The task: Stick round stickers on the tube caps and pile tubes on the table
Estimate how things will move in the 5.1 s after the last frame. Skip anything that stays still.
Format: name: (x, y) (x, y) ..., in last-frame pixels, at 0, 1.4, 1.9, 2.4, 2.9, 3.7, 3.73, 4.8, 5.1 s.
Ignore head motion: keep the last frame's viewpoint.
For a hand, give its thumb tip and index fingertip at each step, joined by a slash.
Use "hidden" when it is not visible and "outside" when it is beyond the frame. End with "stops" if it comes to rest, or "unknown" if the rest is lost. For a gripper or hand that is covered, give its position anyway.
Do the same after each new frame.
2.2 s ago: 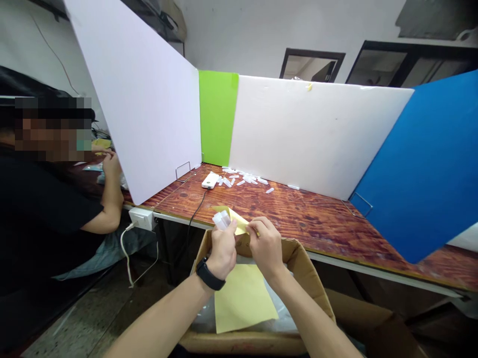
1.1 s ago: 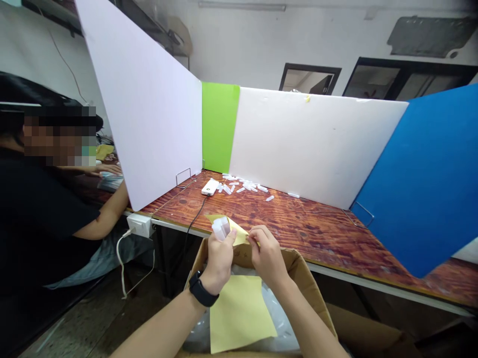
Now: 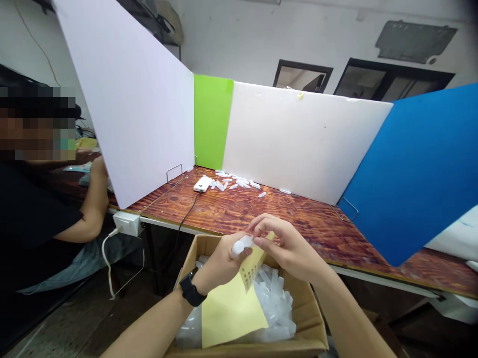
yellow sheet of round stickers: (252, 265) (259, 274) (239, 221) (234, 218) (236, 222) (236, 223) (236, 223) (273, 287) (276, 289)
bunch of translucent white tubes: (241, 245) (242, 249) (216, 221) (218, 224) (223, 225) (222, 224) (222, 223) (243, 255) (242, 254)
left hand: (254, 246)/(255, 248) (250, 248)/(254, 250) (227, 224)/(226, 220) (235, 227)/(231, 221) (238, 228)/(238, 220) (235, 227)/(235, 220) (235, 227)/(234, 220) (252, 260)/(254, 262) (252, 261)/(252, 262)
right hand: (257, 238)/(257, 243) (254, 245)/(252, 235) (239, 243)/(235, 241) (242, 240)/(240, 242) (243, 241)/(244, 240) (245, 241)/(246, 244) (246, 240)/(246, 244) (252, 250)/(248, 257) (254, 250)/(248, 255)

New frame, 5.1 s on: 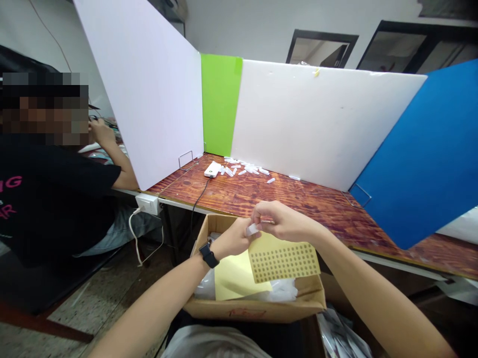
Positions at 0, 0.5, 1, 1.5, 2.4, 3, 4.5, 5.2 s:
yellow sheet of round stickers: (282, 259) (281, 263) (278, 280) (258, 266) (253, 231) (249, 229) (266, 214) (263, 255)
bunch of translucent white tubes: (252, 230) (255, 231) (263, 218) (269, 209) hidden hidden hidden hidden
bunch of translucent white tubes: hidden hidden hidden hidden hidden hidden (234, 208) (249, 221)
few translucent white tubes: hidden hidden hidden hidden hidden (268, 281) (252, 214) (265, 207)
left hand: (261, 236)/(261, 237) (267, 235)/(263, 241) (267, 243)/(269, 243) (243, 247)/(248, 239) (242, 221)/(247, 216) (236, 230)/(236, 235) (244, 206)/(240, 216) (264, 230)/(264, 233)
right hand: (263, 225)/(257, 229) (257, 231)/(259, 223) (249, 231)/(252, 228) (266, 190)/(272, 204) (276, 235)/(285, 239) (279, 286)/(268, 279) (243, 223)/(244, 229) (259, 225)/(257, 217)

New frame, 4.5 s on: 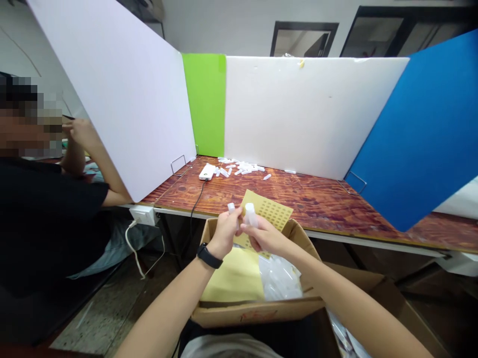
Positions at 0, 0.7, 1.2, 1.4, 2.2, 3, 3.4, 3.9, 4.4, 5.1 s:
yellow sheet of round stickers: (265, 214) (266, 256) (274, 257) (275, 258) (267, 261) (269, 273) (269, 272) (274, 263) (270, 251) (266, 231)
bunch of translucent white tubes: (232, 211) (249, 222) (254, 221) (254, 223) (251, 219) (253, 223) (251, 220) (250, 218) (249, 217) (239, 214)
few translucent white tubes: (251, 216) (263, 207) (271, 201) (277, 202) (273, 210) (274, 213) (278, 211) (293, 208) (358, 217) (283, 198)
left hand: (242, 208)/(239, 219) (265, 231)/(265, 233) (263, 229)/(256, 238) (265, 232)/(254, 240) (267, 230)/(265, 233) (268, 235)/(270, 234) (266, 231)/(267, 231) (262, 226)/(249, 236) (262, 222)/(251, 233) (250, 212)/(258, 218)
right hand: (242, 226)/(244, 232) (260, 225)/(257, 217) (269, 210)/(271, 214) (266, 210)/(275, 219) (261, 216)/(264, 225) (259, 219)/(262, 229) (264, 213)/(266, 226) (278, 209)/(277, 220) (343, 215)/(347, 227) (266, 201)/(267, 203)

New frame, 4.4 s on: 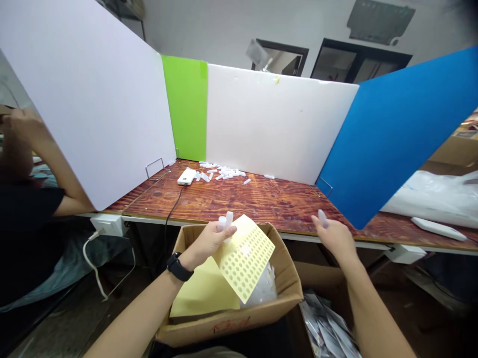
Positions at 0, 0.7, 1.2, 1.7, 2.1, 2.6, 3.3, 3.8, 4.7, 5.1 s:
yellow sheet of round stickers: (244, 256) (241, 235) (231, 219) (248, 227) (234, 214) (230, 223) (241, 220) (249, 258) (252, 240) (244, 235)
bunch of translucent white tubes: (225, 222) (214, 219) (207, 218) (223, 229) (210, 219) (211, 222) (216, 220) (226, 228) (222, 229) (217, 222)
few translucent white tubes: (323, 219) (257, 202) (248, 218) (254, 224) (237, 230) (237, 212) (246, 221) hidden hidden hidden
left hand: (237, 227)/(226, 238) (225, 217)/(234, 223) (222, 216)/(223, 215) (236, 224)/(238, 222) (222, 214)/(222, 212) (227, 222)/(227, 220) (231, 222)/(234, 221) (237, 236)/(241, 230) (231, 243)/(232, 235) (231, 233)/(229, 229)
right hand: (311, 217)/(314, 228) (241, 205)/(242, 208) (234, 219)/(230, 216) (241, 221)/(240, 219) (226, 230)/(222, 214) (238, 218)/(233, 211) (244, 222)/(247, 215) (234, 229)/(230, 219) (223, 250)/(221, 213) (248, 211)/(254, 194)

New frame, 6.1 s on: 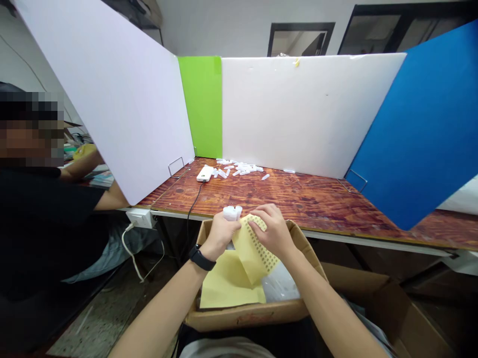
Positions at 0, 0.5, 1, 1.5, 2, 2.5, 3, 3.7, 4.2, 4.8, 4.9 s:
yellow sheet of round stickers: (255, 249) (249, 249) (253, 247) (257, 260) (246, 252) (244, 254) (249, 242) (246, 238) stops
bunch of translucent white tubes: (232, 213) (235, 215) (240, 219) (247, 223) (237, 214) (231, 217) (227, 209) (233, 211) stops
translucent white capped tube: hidden hidden hidden hidden (267, 229) (247, 176) hidden hidden hidden hidden hidden
left hand: (245, 223)/(240, 219) (251, 223)/(243, 219) (250, 224)/(248, 222) (250, 230)/(249, 230) (237, 223)/(238, 221) (236, 226)/(235, 223) (242, 214)/(237, 214) (244, 215)/(239, 215) stops
right hand: (252, 221)/(248, 214) (248, 223)/(246, 224) (247, 226)/(248, 216) (250, 229)/(251, 223) (269, 217)/(267, 215) (258, 188)/(259, 183) (244, 218)/(239, 217) (246, 217)/(245, 219) stops

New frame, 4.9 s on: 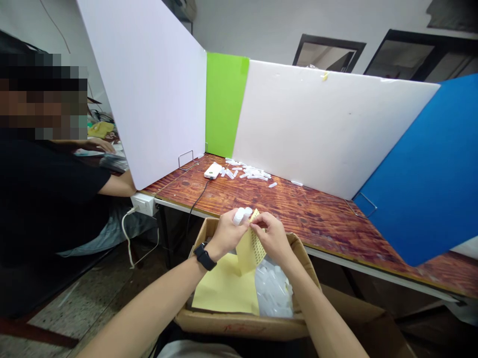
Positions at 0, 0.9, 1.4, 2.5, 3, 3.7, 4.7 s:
yellow sheet of round stickers: (251, 245) (259, 260) (257, 256) (255, 249) (253, 242) (258, 256) (250, 267)
bunch of translucent white tubes: (242, 215) (251, 229) (250, 229) (239, 214) (243, 217) (248, 223) (251, 233)
left hand: (252, 220)/(247, 221) (255, 228)/(260, 224) (254, 227)/(259, 223) (254, 222)/(248, 220) (253, 224)/(248, 221) (255, 228)/(252, 227) (249, 239)/(247, 242)
right hand: (253, 223)/(253, 227) (265, 223)/(266, 226) (262, 222)/(264, 223) (253, 226)/(250, 227) (253, 227)/(254, 227) (264, 223)/(265, 225) (261, 229)/(262, 228)

